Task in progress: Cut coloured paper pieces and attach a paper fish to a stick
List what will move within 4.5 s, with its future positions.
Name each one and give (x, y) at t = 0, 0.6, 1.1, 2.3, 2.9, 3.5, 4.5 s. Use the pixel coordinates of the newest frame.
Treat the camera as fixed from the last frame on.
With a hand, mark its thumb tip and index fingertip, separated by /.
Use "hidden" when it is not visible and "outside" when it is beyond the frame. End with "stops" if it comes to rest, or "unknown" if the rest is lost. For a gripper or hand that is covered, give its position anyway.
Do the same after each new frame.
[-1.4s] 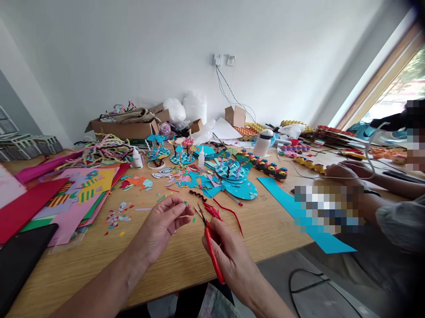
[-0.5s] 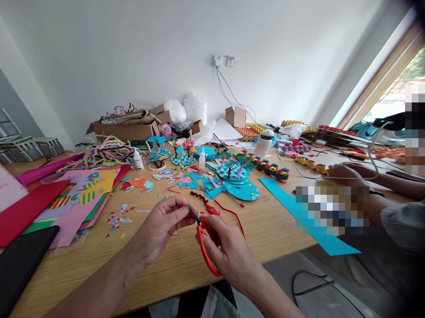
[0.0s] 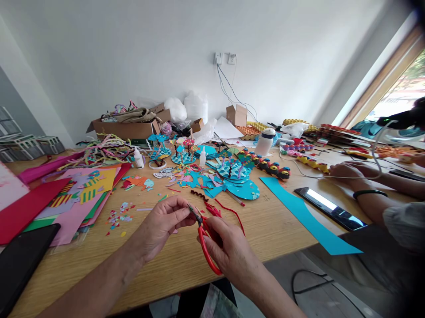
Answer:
red-handled scissors: (204, 235) (205, 236) (204, 235) (206, 199) (195, 206) (206, 200) (200, 225)
left hand: (191, 209)/(192, 210) (189, 210)/(188, 212) (187, 206)/(185, 209) (196, 211)/(194, 213) (194, 214)/(196, 217) (199, 211)/(196, 215) (189, 203)/(189, 206)
right hand: (202, 237)/(205, 241) (202, 238)/(207, 243) (204, 238)/(210, 246) (193, 209)/(200, 203) (196, 212)/(194, 211) (198, 208)/(201, 204) (197, 223)/(200, 229)

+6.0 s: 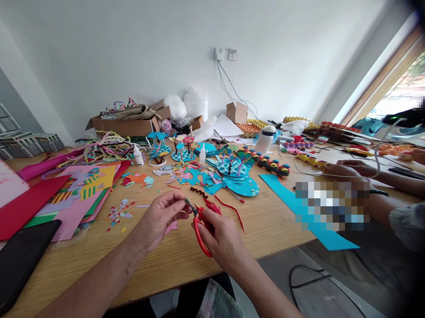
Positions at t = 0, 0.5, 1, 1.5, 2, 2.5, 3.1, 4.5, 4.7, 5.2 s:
red-handled scissors: (199, 223) (200, 222) (207, 221) (255, 220) (251, 213) (260, 223) stops
thin wooden stick: (221, 237) (221, 237) (221, 237) (221, 237) (221, 237) (208, 219) (207, 231) (187, 207) (185, 204) (177, 197)
pink paper fish: (170, 227) (170, 227) (170, 227) (170, 227) (170, 227) (170, 227) (170, 227) (159, 231) (158, 231) (155, 232)
left hand: (187, 202)/(187, 204) (185, 200)/(185, 204) (179, 201)/(177, 205) (169, 212)/(165, 214) (170, 218)/(165, 222) (168, 219)/(167, 227) (164, 222)/(164, 230) (154, 229)/(157, 232) (153, 231)/(157, 233) (152, 233)/(157, 232)
right hand: (197, 223)/(203, 231) (198, 224)/(204, 232) (206, 221)/(211, 227) (256, 220)/(259, 224) (252, 222)/(247, 226) (219, 225)/(211, 224) (208, 221)/(204, 210) (177, 211)/(179, 227) (173, 212)/(174, 224) (165, 212)/(165, 219)

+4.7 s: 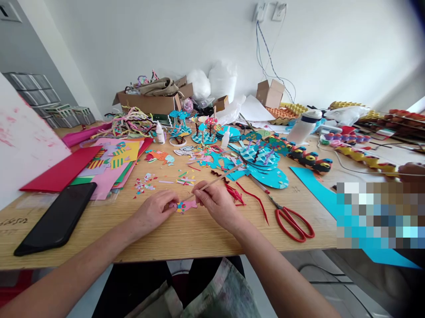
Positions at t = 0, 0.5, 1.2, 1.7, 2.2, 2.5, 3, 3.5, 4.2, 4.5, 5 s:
thin wooden stick: (209, 185) (200, 177) (203, 179) (202, 181) (200, 182) (203, 181) (200, 183) (198, 183) (195, 182) (195, 182) (252, 225)
left hand: (174, 206)/(178, 208) (173, 207)/(177, 207) (174, 206)/(179, 208) (174, 206)/(178, 208) (174, 206)/(178, 209) (173, 206)/(179, 209) (173, 207)/(178, 210) (173, 207)/(178, 210) (173, 207)/(178, 209) (173, 207)/(179, 209) (132, 167)/(135, 164)
right hand: (196, 191)/(196, 202) (188, 190)/(188, 196) (190, 191)/(188, 197) (190, 191)/(189, 197) (189, 193)/(188, 199) (192, 192)/(190, 197) (188, 195)/(187, 201) (187, 195)/(187, 200) (186, 194)/(186, 200) (185, 195)/(185, 203) (228, 206)/(218, 201)

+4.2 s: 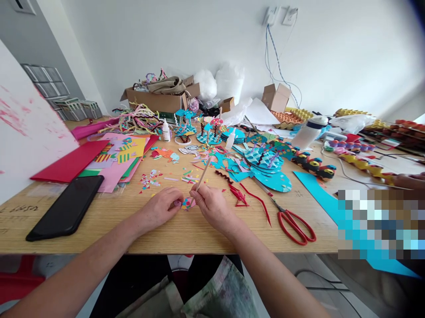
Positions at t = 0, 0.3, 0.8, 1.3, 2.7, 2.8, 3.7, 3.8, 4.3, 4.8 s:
thin wooden stick: (201, 180) (201, 180) (256, 225) (243, 230) (219, 211) (216, 208) (200, 188) (200, 189) (198, 190) (195, 188)
left hand: (178, 203)/(183, 206) (178, 204)/(183, 206) (141, 162)/(143, 160) (148, 194)/(152, 197) (198, 192)/(192, 193) (201, 191)/(194, 194) (175, 197)/(177, 203) (174, 200)/(177, 206) (174, 204)/(178, 209) (176, 203)/(178, 210)
right hand: (193, 192)/(192, 198) (191, 193)/(191, 200) (233, 205)/(223, 200) (236, 210)/(228, 208) (208, 193)/(207, 193) (200, 191)/(203, 193) (198, 199)/(198, 203) (197, 200)/(196, 203) (195, 199)/(194, 202) (195, 199)/(193, 201)

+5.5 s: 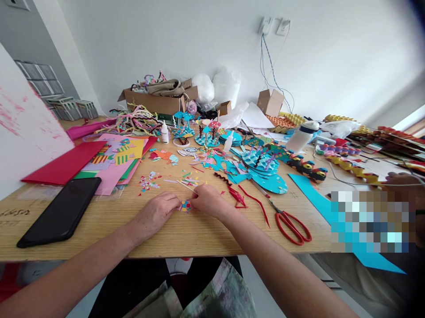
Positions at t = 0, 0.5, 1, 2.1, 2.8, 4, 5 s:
thin wooden stick: (194, 191) (205, 183) (235, 173) (205, 180) (199, 178) (203, 178) (203, 177)
right hand: (194, 202)/(193, 203) (200, 186)/(201, 193) (235, 164)/(227, 176) (200, 181)/(197, 191) (194, 180)/(192, 190) (197, 181)/(195, 192) (198, 178)/(196, 189)

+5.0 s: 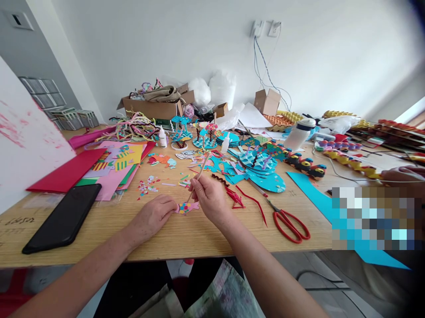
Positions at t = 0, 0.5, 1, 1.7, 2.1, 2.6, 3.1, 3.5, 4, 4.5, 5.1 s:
thin wooden stick: (198, 179) (208, 185) (265, 209) (243, 226) (242, 228) (243, 229) (241, 224) (245, 222) (231, 209) stops
left hand: (174, 210)/(178, 214) (174, 210)/(179, 214) (135, 176)/(137, 175) (136, 180)/(140, 183) (138, 179)/(141, 182) (139, 178)/(139, 182) (143, 174)/(143, 178) (178, 182)/(180, 187) (177, 172)/(179, 177) (189, 163)/(192, 167) (186, 168)/(190, 171)
right hand: (193, 180)/(191, 191) (204, 180)/(199, 190) (245, 199)/(240, 193) (237, 219)/(230, 211) (235, 221)/(228, 214) (235, 221)/(228, 214) (236, 220)/(231, 215) (243, 214)/(243, 210) (238, 220)/(231, 216) (236, 219)/(228, 217) (236, 217)/(230, 213)

